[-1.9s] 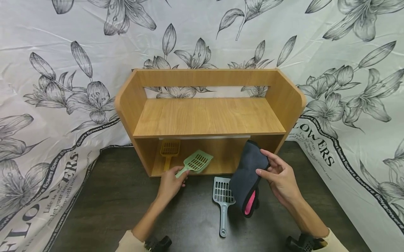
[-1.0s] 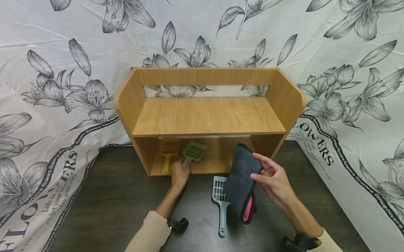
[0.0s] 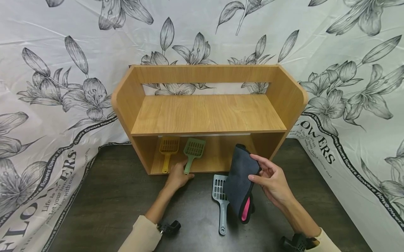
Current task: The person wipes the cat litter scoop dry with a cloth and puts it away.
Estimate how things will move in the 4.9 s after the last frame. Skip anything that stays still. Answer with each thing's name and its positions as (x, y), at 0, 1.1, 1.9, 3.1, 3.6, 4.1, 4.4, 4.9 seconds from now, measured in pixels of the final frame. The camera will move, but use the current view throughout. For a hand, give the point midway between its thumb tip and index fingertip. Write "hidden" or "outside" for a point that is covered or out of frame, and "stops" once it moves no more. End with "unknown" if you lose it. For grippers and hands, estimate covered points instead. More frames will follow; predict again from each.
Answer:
light blue litter scoop: (222, 195) (222, 195) (222, 195) (222, 196) (218, 194) (212, 182) (211, 178) (209, 178)
dark gray cloth with pink lining: (241, 181) (242, 180) (247, 174) (244, 172) (247, 175) (247, 175) (241, 173) (229, 178)
left hand: (189, 168) (196, 163) (219, 193) (212, 201) (205, 199) (199, 185) (198, 181) (202, 180)
right hand: (250, 167) (252, 165) (257, 159) (250, 157) (254, 160) (253, 162) (240, 163) (215, 168)

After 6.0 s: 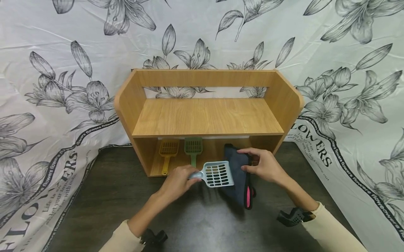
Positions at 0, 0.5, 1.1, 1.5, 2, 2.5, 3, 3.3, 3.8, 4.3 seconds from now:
light blue litter scoop: (213, 175) (211, 176) (208, 179) (214, 177) (215, 178) (213, 179) (214, 177) (217, 180) (224, 185) (217, 187)
dark gray cloth with pink lining: (240, 176) (238, 173) (225, 180) (234, 178) (238, 175) (232, 183) (241, 177) (242, 167) (219, 162) (231, 170)
left hand: (198, 178) (196, 179) (204, 180) (203, 181) (202, 181) (207, 182) (198, 182) (199, 183) (207, 185) (200, 186)
right hand: (238, 162) (232, 163) (215, 172) (229, 167) (233, 165) (219, 174) (242, 164) (243, 158) (229, 161) (238, 167)

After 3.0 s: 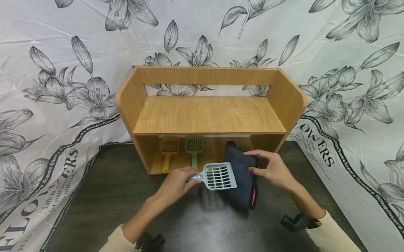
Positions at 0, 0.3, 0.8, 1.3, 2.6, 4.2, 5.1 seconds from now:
light blue litter scoop: (215, 176) (218, 179) (226, 184) (219, 186) (216, 186) (216, 166) (219, 167)
dark gray cloth with pink lining: (242, 176) (244, 166) (221, 161) (233, 170) (234, 172) (222, 197) (221, 197)
left hand: (199, 180) (201, 182) (209, 184) (201, 185) (198, 186) (198, 173) (201, 172)
right hand: (244, 163) (245, 157) (231, 160) (240, 166) (237, 168) (232, 165) unknown

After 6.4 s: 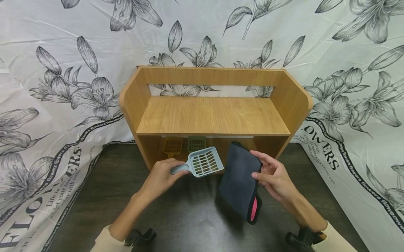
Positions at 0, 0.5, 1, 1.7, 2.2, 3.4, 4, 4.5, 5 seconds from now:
light blue litter scoop: (201, 163) (202, 158) (207, 160) (210, 163) (210, 159) (213, 163) (206, 157) (206, 149) (211, 145)
dark gray cloth with pink lining: (241, 181) (228, 180) (221, 176) (239, 166) (234, 176) (242, 166) (252, 174) (235, 186) (219, 192)
left hand: (185, 171) (187, 167) (196, 168) (195, 171) (195, 169) (197, 172) (192, 167) (193, 159) (201, 153)
right hand: (250, 165) (231, 176) (216, 175) (240, 163) (235, 174) (246, 161) (255, 170) (231, 190) (207, 206)

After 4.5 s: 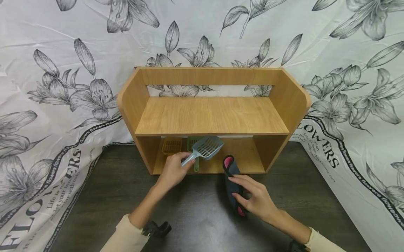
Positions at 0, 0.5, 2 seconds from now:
light blue litter scoop: (205, 149) (210, 144) (219, 149)
dark gray cloth with pink lining: (234, 185) (218, 192) (217, 201)
left hand: (192, 159) (200, 153) (218, 162)
right hand: (230, 189) (206, 206) (225, 225)

